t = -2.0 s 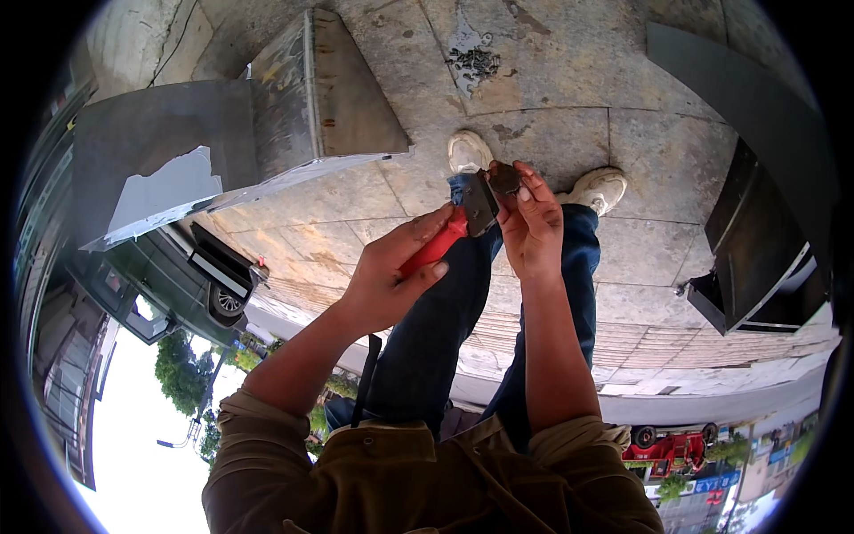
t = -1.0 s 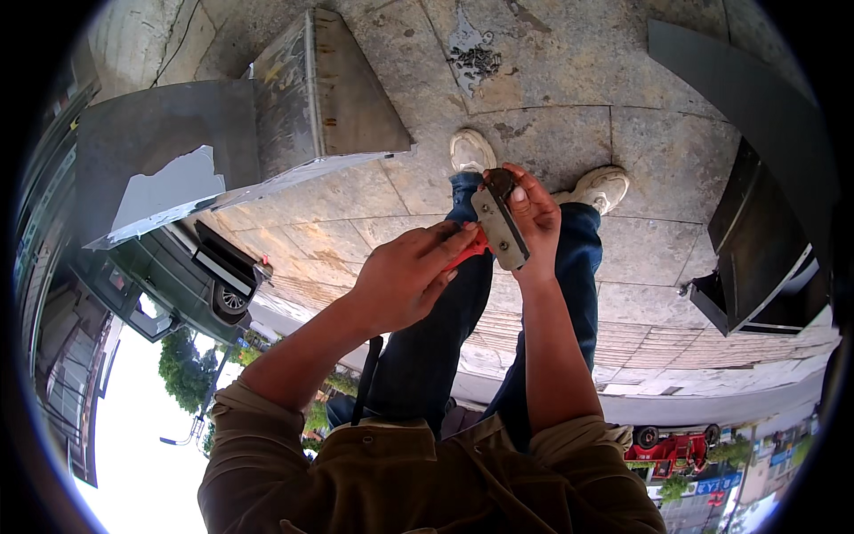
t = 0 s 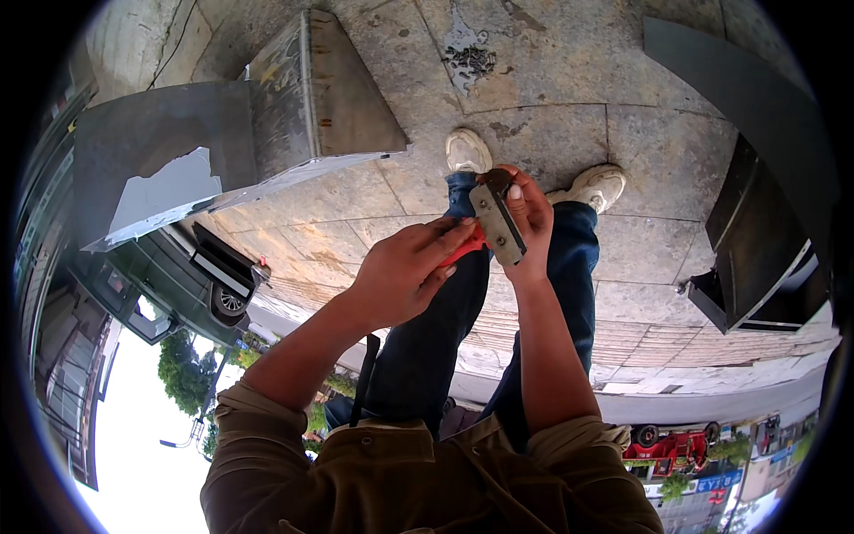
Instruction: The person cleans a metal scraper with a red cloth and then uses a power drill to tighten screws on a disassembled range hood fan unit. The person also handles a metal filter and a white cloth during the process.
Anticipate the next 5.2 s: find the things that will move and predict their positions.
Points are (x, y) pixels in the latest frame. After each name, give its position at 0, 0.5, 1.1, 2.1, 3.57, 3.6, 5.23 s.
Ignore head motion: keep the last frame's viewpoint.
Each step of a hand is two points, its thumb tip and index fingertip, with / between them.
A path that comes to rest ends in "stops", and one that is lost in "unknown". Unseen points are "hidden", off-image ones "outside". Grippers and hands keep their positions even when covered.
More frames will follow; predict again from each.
red-handled metal scraper: (472, 238) (472, 234) (459, 239) (464, 248) (453, 243) (452, 245) (459, 249)
left hand: (449, 267)/(474, 220) (452, 267)/(471, 217) (428, 262)/(460, 225) (437, 278)/(464, 231) (428, 272)/(448, 224) (424, 274)/(448, 230) (438, 280)/(454, 229)

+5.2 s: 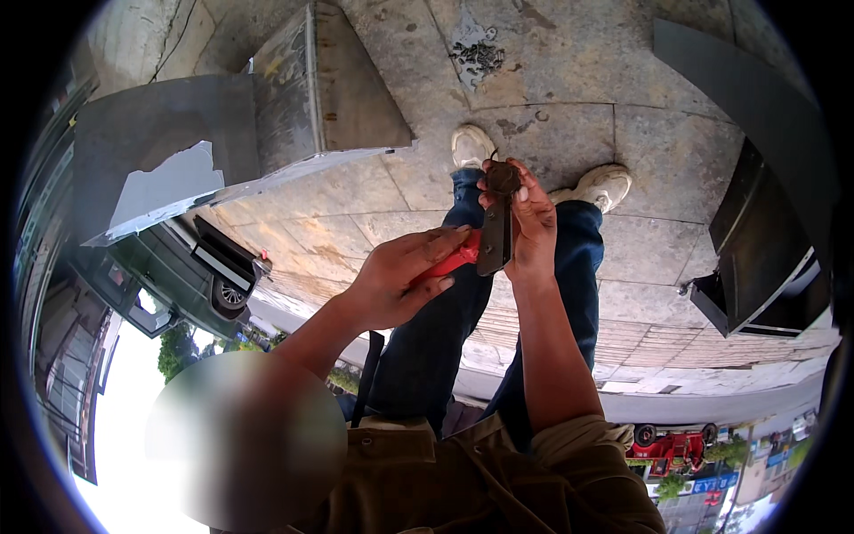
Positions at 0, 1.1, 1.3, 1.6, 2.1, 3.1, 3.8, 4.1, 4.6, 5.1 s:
red-handled metal scraper: (467, 248) (459, 248) (462, 247) (460, 237) (465, 243) (443, 215) (462, 236) (456, 229) (458, 222) (469, 234)
left hand: (446, 279)/(463, 228) (439, 279)/(458, 229) (439, 278)/(461, 229) (438, 268)/(458, 217) (441, 272)/(463, 224) (426, 249)/(444, 198) (439, 261)/(461, 217) (436, 260)/(455, 210) (435, 251)/(452, 203) (447, 260)/(467, 210)
right hand: (521, 188)/(509, 162) (528, 190)/(516, 163) (528, 190)/(516, 162) (523, 192)/(519, 166) (522, 191)/(515, 165) (528, 182)/(506, 162) (526, 185)/(508, 161) (533, 182)/(509, 159) stops

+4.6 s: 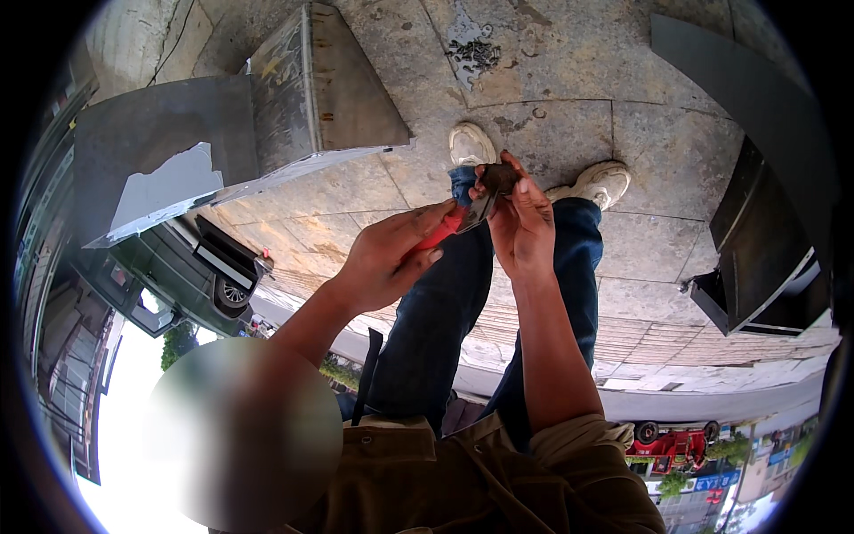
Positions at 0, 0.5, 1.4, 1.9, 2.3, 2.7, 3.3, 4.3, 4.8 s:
red-handled metal scraper: (451, 222) (462, 233) (450, 219) (427, 203) (442, 216) (460, 220) (439, 217) (437, 198) (443, 221)
left hand: (429, 251)/(445, 202) (441, 260)/(460, 210) (438, 244)/(448, 195) (419, 214)/(432, 203) (435, 220)/(449, 218) (448, 224)/(469, 226) (431, 221)/(447, 223) (430, 204)/(451, 205) (437, 224)/(451, 227)
right hand: (527, 181)/(502, 157) (530, 180)/(508, 156) (531, 179)/(511, 158) (528, 179)/(511, 155) (526, 183)/(513, 158) stops

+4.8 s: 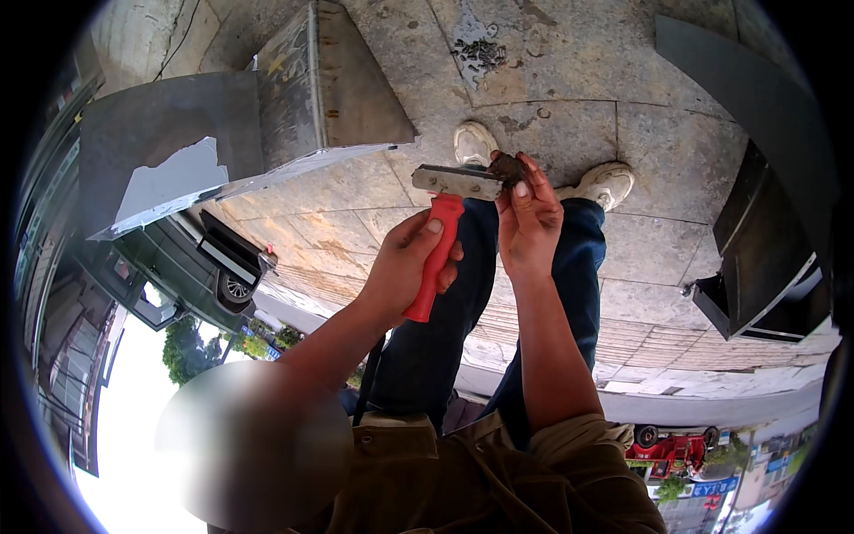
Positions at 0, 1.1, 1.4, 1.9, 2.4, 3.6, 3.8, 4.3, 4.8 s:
red-handled metal scraper: (444, 218) (467, 222) (466, 213) (439, 209) (457, 212) (430, 206) (433, 210) (461, 223) (453, 199)
left hand: (439, 220)/(453, 224) (460, 221)/(477, 226) (459, 213)/(477, 216) (437, 211)/(449, 212) (449, 211)/(466, 217) (429, 211)/(441, 211) (433, 215)/(444, 217) (456, 221)/(472, 226) (453, 203)/(461, 200)
right hand: (521, 184)/(522, 156) (519, 186)/(526, 168) (513, 186)/(519, 172) (515, 183)/(516, 163) (507, 185)/(513, 168) (507, 182)/(509, 169) (507, 181)/(511, 173) (508, 185)/(514, 185) (506, 184)/(511, 186)

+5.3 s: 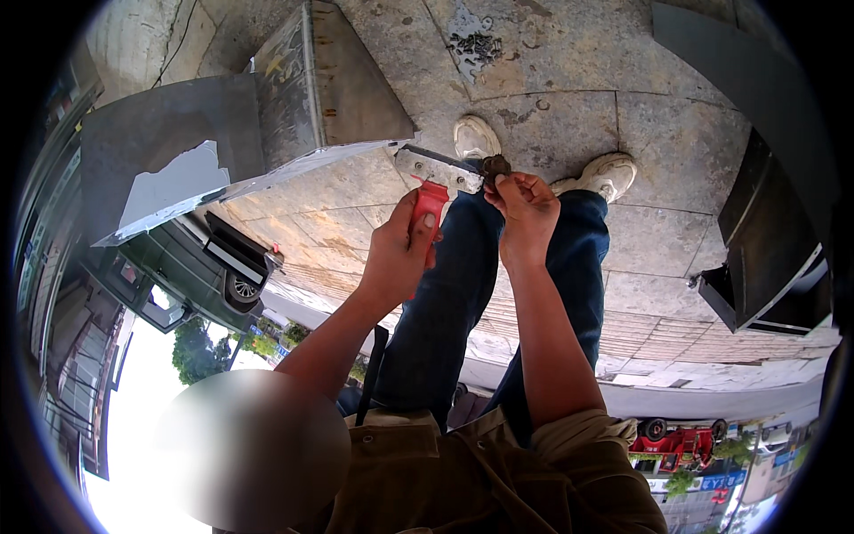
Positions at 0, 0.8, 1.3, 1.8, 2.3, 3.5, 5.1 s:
red-handled metal scraper: (430, 202) (415, 179) (400, 181) (413, 204) (422, 208) (456, 224) (459, 214)
small dark round greasy cap nut: (495, 170) (481, 186) (477, 175) (480, 179) (494, 187) (510, 181) (509, 178)
left hand: (429, 216)/(429, 199) (410, 197)/(412, 170) (396, 190)/(406, 177) (411, 213)/(419, 204) (418, 217)/(426, 210) (455, 228)/(462, 232) (454, 215)/(472, 221)
right hand: (504, 177)/(504, 176) (484, 190)/(489, 186) (483, 184)/(480, 170) (507, 164)/(485, 164) (527, 160)/(478, 169) (539, 171)/(504, 166) (542, 174)/(510, 155)

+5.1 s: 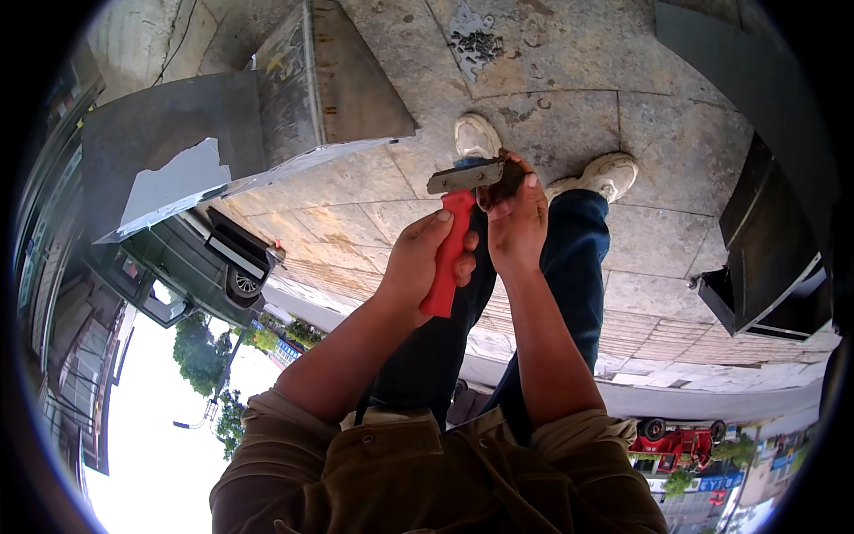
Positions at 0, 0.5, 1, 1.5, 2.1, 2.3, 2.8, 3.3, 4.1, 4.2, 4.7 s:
red-handled metal scraper: (456, 214) (454, 216) (435, 201) (451, 215) (452, 205) (452, 203) (445, 205) (409, 157) (411, 73) stops
small dark round greasy cap nut: (507, 178) (507, 171) (505, 170) (505, 166) (505, 162) (501, 165) (504, 162) (499, 172) (524, 179) (527, 192) (663, 321)
left hand: (450, 216)/(469, 220) (451, 217)/(464, 220) (433, 205)/(450, 211) (448, 215)/(462, 219) (451, 207)/(464, 211) (441, 199)/(458, 202) (443, 206)/(456, 210) (409, 162)/(419, 156) (386, 146)/(375, 132) (368, 181)/(359, 166) (349, 241)/(342, 216)
right hand: (540, 174)/(508, 154) (533, 175)/(507, 153) (527, 172)/(509, 149) (514, 173)/(512, 151) (505, 177)/(511, 160) (502, 179)/(507, 164) (505, 174)/(510, 162) (503, 178)/(505, 171) (522, 183)/(524, 172) (527, 196)/(528, 181) (666, 328)/(680, 306)

